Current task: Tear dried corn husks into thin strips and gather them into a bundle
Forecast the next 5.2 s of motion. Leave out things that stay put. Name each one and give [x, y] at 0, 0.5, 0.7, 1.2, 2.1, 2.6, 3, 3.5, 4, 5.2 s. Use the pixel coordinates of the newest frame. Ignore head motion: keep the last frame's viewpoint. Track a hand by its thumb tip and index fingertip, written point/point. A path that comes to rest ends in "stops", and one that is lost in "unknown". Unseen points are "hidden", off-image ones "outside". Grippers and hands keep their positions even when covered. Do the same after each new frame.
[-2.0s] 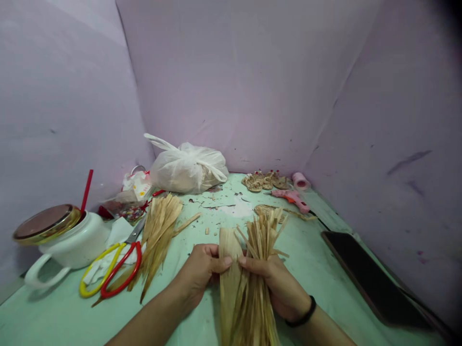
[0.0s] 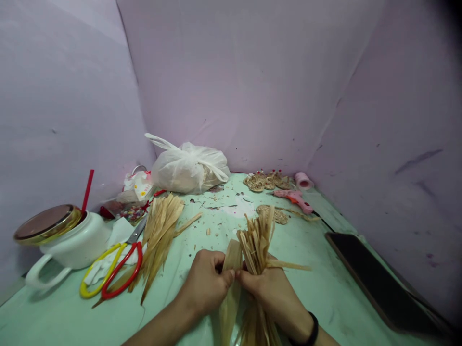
bundle of corn husk strips: [258, 286] [260, 286] [261, 281] [286, 266] [270, 262] [263, 256] [265, 285] [261, 275] [268, 278] [271, 258]
dried corn husk: [230, 288] [232, 286] [232, 275] [189, 240] [227, 260] [239, 264] [237, 283] [241, 281] [211, 253] hidden
left hand: [235, 275]/[232, 283] [244, 271]/[242, 278] [237, 260]/[235, 263] [201, 231]/[194, 232] [231, 253]/[230, 258] unknown
right hand: [238, 271]/[241, 269] [240, 268]/[240, 264] [241, 260]/[239, 257] [268, 236]/[269, 233] [251, 252]/[253, 245] [238, 265]/[241, 258] [240, 270]/[249, 267] [243, 268]/[240, 266] [251, 246]/[254, 248] [255, 245]/[255, 250]

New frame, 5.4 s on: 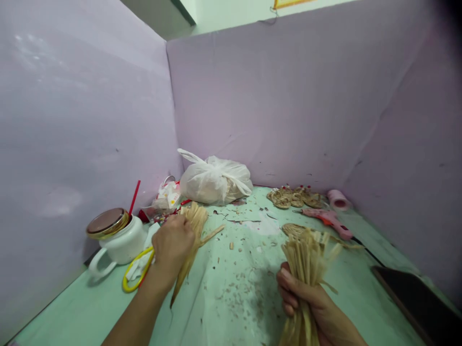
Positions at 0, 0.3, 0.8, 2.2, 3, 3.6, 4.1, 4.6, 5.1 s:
bundle of corn husk strips: [305, 290] [306, 299] [299, 303] [293, 310] [294, 308] [330, 297] [289, 297] [299, 307] [299, 308]
dried corn husk: [184, 231] [159, 210] [264, 291] [256, 312] [245, 307] [184, 243] [267, 288] hidden hidden
left hand: [187, 222]/[188, 226] [167, 207]/[163, 205] [277, 285]/[265, 290] [271, 288]/[262, 295] [261, 265]/[256, 275] [192, 216]/[188, 221] [275, 272]/[269, 291] [217, 239]/[221, 243] [199, 239]/[203, 238]
right hand: [281, 271]/[285, 274] [280, 272]/[284, 274] [272, 279]/[274, 280] [263, 287]/[272, 290] [272, 278]/[274, 277] [302, 264]/[303, 253] [271, 274]/[262, 273] [278, 271]/[280, 277] [281, 270]/[283, 278]

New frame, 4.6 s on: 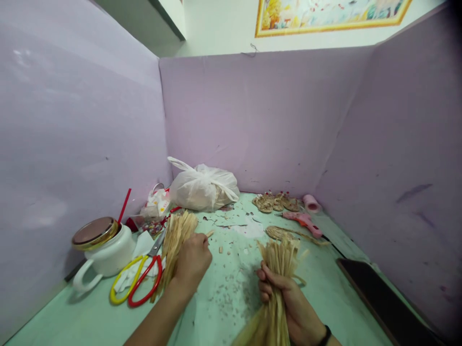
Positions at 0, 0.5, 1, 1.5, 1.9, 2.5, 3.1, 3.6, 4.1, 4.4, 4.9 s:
dried corn husk: [201, 241] [194, 243] [246, 290] [247, 294] [249, 294] [249, 297] [246, 298] [249, 296] [249, 301] [251, 290] [194, 257]
left hand: [206, 244]/[210, 247] [190, 245]/[194, 244] [253, 280]/[246, 287] [255, 279]/[250, 289] [256, 277]/[243, 284] [256, 270]/[253, 275] [254, 278]/[246, 284] [255, 279]/[250, 286] [261, 284]/[254, 292] [248, 268]/[245, 273] [204, 234]/[206, 234]
right hand: [261, 267]/[263, 272] [263, 266]/[265, 273] [258, 270]/[259, 269] [253, 278]/[258, 275] [250, 282]/[259, 288] [252, 282]/[258, 287] [253, 279]/[256, 273] [252, 279]/[252, 275] [253, 285]/[255, 281] [261, 273]/[260, 268] [271, 263]/[267, 249]

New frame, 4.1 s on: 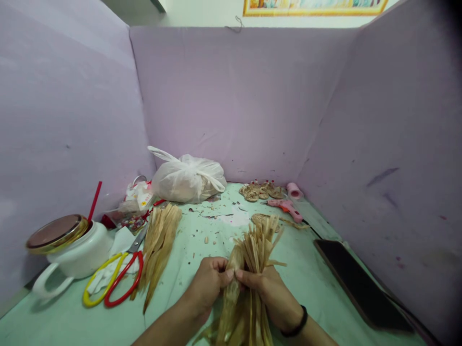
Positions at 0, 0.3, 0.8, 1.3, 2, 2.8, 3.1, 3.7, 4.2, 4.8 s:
bundle of corn husk strips: [256, 286] [257, 287] [266, 277] [255, 286] [270, 267] [267, 268] [261, 278] [262, 282] [258, 284] [259, 268]
dried corn husk: [231, 288] [233, 278] [176, 251] [230, 287] hidden hidden hidden hidden hidden hidden
wide dried corn husk: hidden hidden hidden hidden hidden [148, 234] [212, 269] [229, 278] [224, 281] [229, 275]
left hand: [243, 271]/[236, 279] [231, 257]/[228, 262] [186, 226]/[188, 226] [241, 261]/[241, 277] [168, 234]/[164, 242] [154, 225]/[151, 232] [215, 251]/[206, 256] [234, 268]/[225, 275] [233, 262]/[224, 270] [232, 255]/[225, 265]
right hand: [235, 273]/[237, 268] [243, 260]/[243, 255] [253, 249]/[250, 236] [240, 260]/[242, 289] [255, 251]/[256, 253] [252, 254]/[255, 255] [243, 256]/[245, 253] [241, 266]/[247, 265] [237, 264]/[236, 263] [236, 269]/[239, 271]

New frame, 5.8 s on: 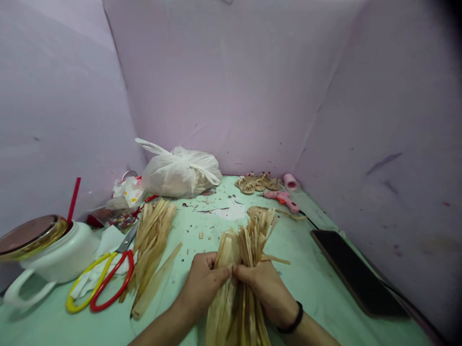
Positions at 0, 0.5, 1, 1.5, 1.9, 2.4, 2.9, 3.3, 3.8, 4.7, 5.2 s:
bundle of corn husk strips: [251, 282] [253, 281] [264, 273] [269, 270] [256, 272] [252, 275] [253, 277] [252, 279] [254, 272] [266, 268] [254, 271]
wide dried corn husk: [224, 286] [218, 281] [218, 270] [207, 271] [224, 272] [224, 278] [224, 281] [228, 281] [224, 273] [214, 267] [229, 275]
left hand: [237, 268]/[231, 276] [229, 260]/[225, 265] [221, 251]/[215, 261] [222, 252]/[216, 260] [233, 260]/[226, 270] [238, 264]/[228, 275] [233, 269]/[224, 280] [229, 268]/[227, 280] [234, 260]/[231, 268] [222, 250]/[216, 261] [242, 268]/[231, 281]
right hand: [233, 268]/[231, 260] [232, 261]/[239, 262] [248, 247]/[253, 243] [251, 248]/[248, 237] [235, 260]/[228, 251] [230, 266]/[231, 259] [230, 269]/[233, 262] [235, 268]/[233, 267] [234, 262]/[232, 258] [251, 248]/[251, 242] [230, 269]/[235, 269]

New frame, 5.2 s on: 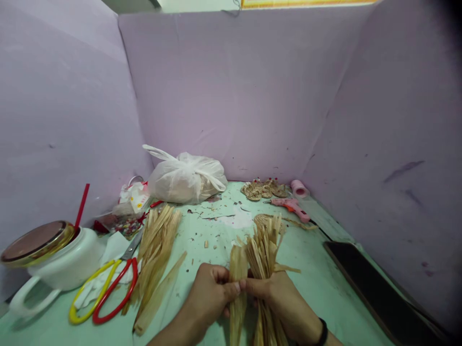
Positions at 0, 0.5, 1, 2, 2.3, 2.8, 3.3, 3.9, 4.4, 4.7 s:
bundle of corn husk strips: [266, 288] [266, 291] [274, 290] [264, 283] [263, 292] [262, 294] [264, 298] [277, 289] [279, 283] [266, 289]
wide dried corn husk: [238, 291] [239, 293] [231, 280] [242, 293] [239, 296] [240, 301] [242, 297] [203, 255] [222, 261] [242, 311]
left hand: [252, 284]/[240, 297] [241, 283]/[236, 294] [228, 258]/[224, 267] [249, 294]/[243, 302] [249, 284]/[239, 301] [239, 291]/[238, 302] [242, 282]/[242, 298] [209, 247]/[206, 251] [228, 265]/[228, 276] [251, 290]/[247, 311]
right hand: [239, 284]/[244, 284] [242, 284]/[241, 276] [255, 264]/[259, 263] [241, 284]/[247, 288] [240, 286]/[243, 283] [248, 291]/[251, 291] [249, 285]/[256, 294] [259, 260]/[262, 261] [259, 269]/[254, 258] [248, 281]/[242, 275]

